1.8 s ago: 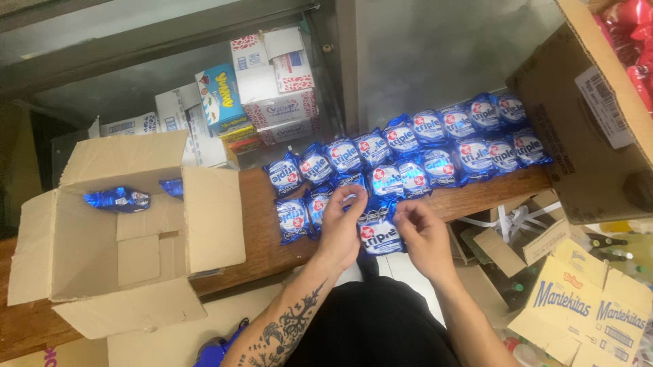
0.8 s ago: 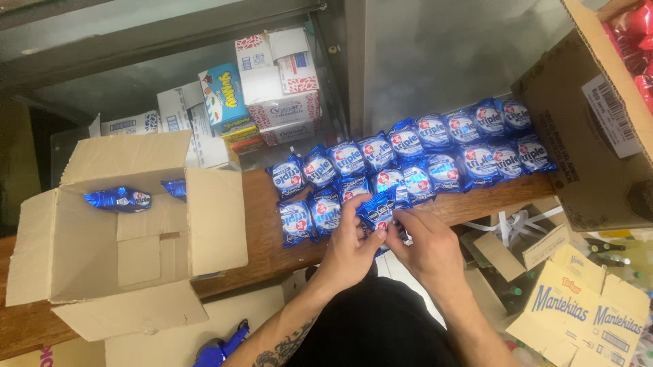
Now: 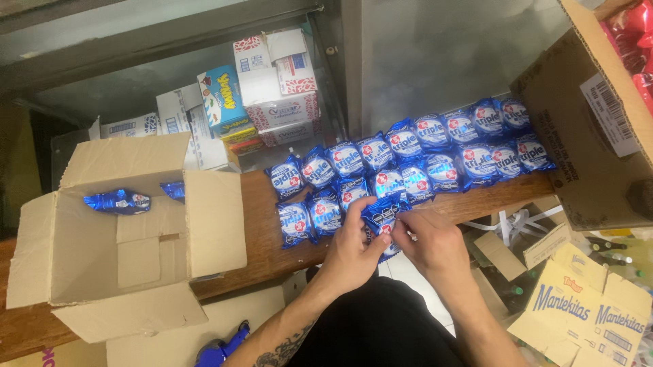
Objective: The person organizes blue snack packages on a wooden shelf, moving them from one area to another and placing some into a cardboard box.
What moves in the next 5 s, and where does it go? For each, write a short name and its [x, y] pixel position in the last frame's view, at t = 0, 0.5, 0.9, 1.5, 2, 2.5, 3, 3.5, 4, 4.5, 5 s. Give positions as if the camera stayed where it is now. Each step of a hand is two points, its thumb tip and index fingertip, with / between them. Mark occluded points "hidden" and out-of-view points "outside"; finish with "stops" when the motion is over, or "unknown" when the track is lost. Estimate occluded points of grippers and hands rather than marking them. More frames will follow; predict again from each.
blue Triple snack package: [385, 222] [385, 224] [387, 224] [388, 222] [389, 230] [390, 228] [391, 228] [382, 229] [368, 227] [375, 231] [365, 219]
left hand: [385, 238]/[374, 199] [389, 240]/[376, 202] [390, 237]/[375, 200] [394, 237]/[378, 200] [402, 248]/[387, 205] [397, 242]/[386, 203] [391, 244]/[384, 202] [377, 238]/[372, 200] [368, 235]/[359, 198] [377, 237]/[366, 202] [370, 235]/[356, 192]
right hand: [399, 222]/[396, 220] [398, 223]/[396, 223] [403, 221]/[399, 220] [399, 228]/[397, 227] [406, 228]/[408, 232] [410, 231]/[411, 235] [413, 229]/[414, 232] [430, 221]/[429, 227] [433, 237]/[423, 238] [434, 234]/[424, 250] [449, 233]/[431, 245]

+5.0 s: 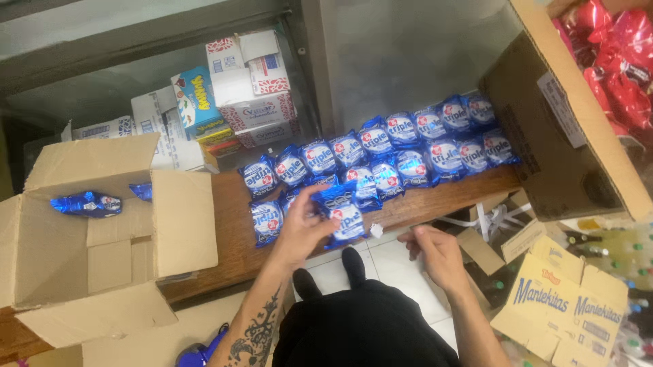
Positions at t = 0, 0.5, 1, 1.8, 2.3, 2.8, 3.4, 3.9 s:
blue Triple snack package: [342, 215] [330, 163] [401, 170] [415, 164] stops
blue Triple snack package: hidden hidden hidden hidden [165, 216] [165, 216] [166, 217] [160, 246]
left hand: [340, 228]/[327, 186] [333, 166]/[312, 144] [407, 158]/[395, 146] [327, 202]/[326, 193] [194, 285]/[192, 276] [115, 236]/[118, 220] [163, 226]/[164, 231] [108, 252]/[125, 244]
right hand: [419, 225]/[402, 238] [420, 209]/[419, 209] [430, 207]/[421, 203] [367, 230]/[361, 234] [235, 296]/[258, 297] [190, 272]/[193, 277] [176, 272]/[180, 272] [192, 261]/[183, 220]

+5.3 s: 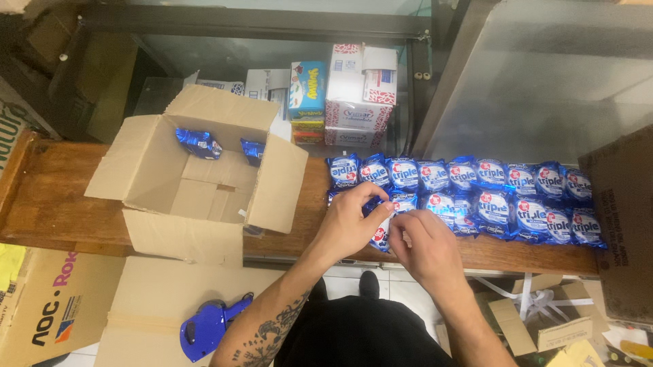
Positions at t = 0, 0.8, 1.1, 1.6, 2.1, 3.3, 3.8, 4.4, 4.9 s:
blue Triple snack package: [382, 226] [380, 222] [381, 222] [378, 220] [380, 222] [382, 229] [376, 227] [393, 240] [393, 242]
left hand: [389, 205]/[387, 198] [380, 196]/[382, 192] [383, 200]/[385, 196] [383, 196]/[384, 193] [381, 198]/[382, 197] [383, 201]/[383, 200] [376, 202]/[375, 200] [400, 216]/[397, 216] [399, 216]/[396, 218]
right hand: [394, 224]/[392, 221] [394, 230]/[404, 241] [393, 230]/[399, 214] [393, 227]/[385, 219] [393, 233]/[393, 228] [392, 237]/[401, 237] [414, 253]/[412, 251] [437, 264]/[439, 268] [441, 260]/[448, 266]

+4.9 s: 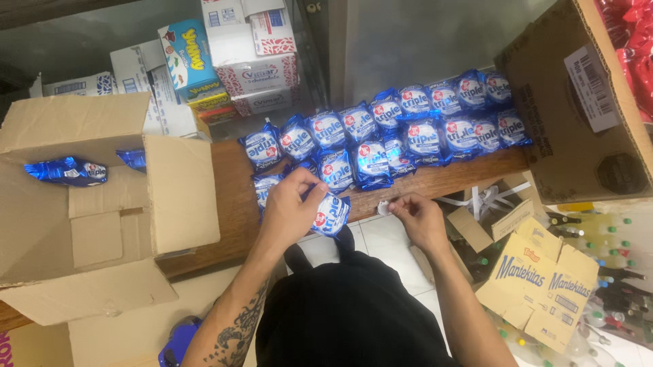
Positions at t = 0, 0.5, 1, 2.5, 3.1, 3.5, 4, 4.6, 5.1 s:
blue Triple snack package: [329, 214] [333, 215] [331, 215] [339, 225] [338, 226] [339, 224] stops
left hand: [326, 186]/[325, 187] [332, 189]/[329, 190] [331, 189]/[328, 189] [339, 193]/[338, 191] [337, 190]/[338, 192] [335, 190]/[336, 190] [334, 190]/[333, 190] [333, 183]/[333, 186] [333, 184]/[333, 187]
right hand: [387, 206]/[395, 209] [398, 217]/[393, 204] [382, 211]/[389, 208] [346, 217]/[339, 215] [347, 219]/[341, 214] [350, 216]/[342, 217] [349, 218]/[343, 221] [345, 217]/[337, 212] [347, 219]/[346, 219]

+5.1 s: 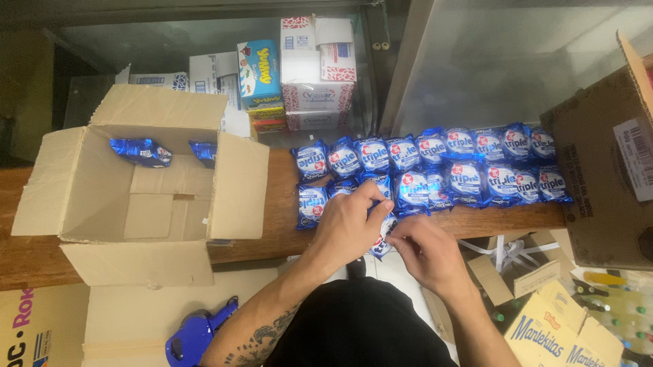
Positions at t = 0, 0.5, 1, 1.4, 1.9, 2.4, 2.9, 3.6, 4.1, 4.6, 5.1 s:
blue Triple snack package: [383, 238] [384, 239] [382, 236] [386, 230] [384, 228] [380, 230] [402, 226] [446, 201] [371, 182] [281, 206] [281, 204]
left hand: [384, 202]/[381, 204] [386, 202]/[383, 205] [385, 199]/[381, 201] [390, 201]/[384, 202] [385, 199]/[378, 201] [382, 207]/[376, 207] [386, 200]/[393, 204] [437, 199]/[439, 202] [373, 194]/[365, 168] [293, 223]/[287, 205] [290, 234]/[290, 224]
right hand: [389, 237]/[389, 237] [396, 231]/[390, 227] [393, 229]/[389, 228] [398, 227]/[397, 230] [399, 240]/[414, 245] [433, 255]/[433, 246] [445, 243]/[439, 256] [475, 210]/[478, 217] [450, 221]/[456, 224] [421, 211]/[418, 202] [406, 201]/[394, 199]

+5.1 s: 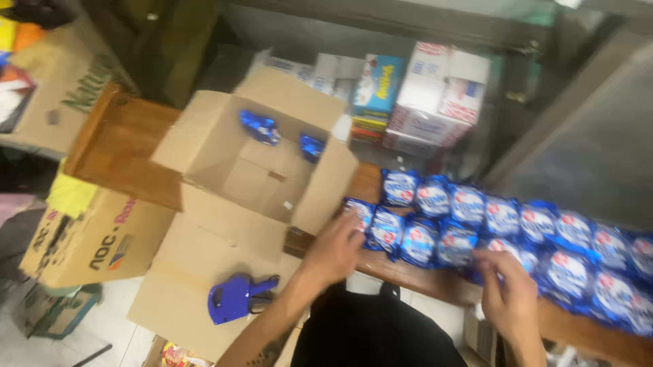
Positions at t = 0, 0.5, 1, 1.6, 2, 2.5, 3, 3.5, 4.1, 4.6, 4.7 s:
blue Triple snack package: [260, 127] [270, 130] [272, 145] [395, 228] [411, 252] [426, 264] [443, 273] [463, 255] [468, 250] stops
left hand: [355, 245]/[359, 236] [253, 133]/[263, 121] [274, 147]/[269, 149] [367, 244]/[375, 241] [396, 252]/[405, 228] [417, 256]/[426, 247] [443, 255]/[435, 250] [455, 264]/[438, 265] [464, 269]/[442, 273] [464, 266]/[440, 269] [463, 265]/[438, 268]
right hand: [487, 265]/[473, 257] [394, 279]/[396, 278] [388, 273]/[390, 271] [401, 243]/[420, 205] [418, 268]/[428, 235] [438, 276]/[443, 264] [444, 282]/[458, 268] [452, 275]/[469, 275] [462, 276]/[470, 283] [458, 279]/[464, 294] [455, 287]/[463, 300]

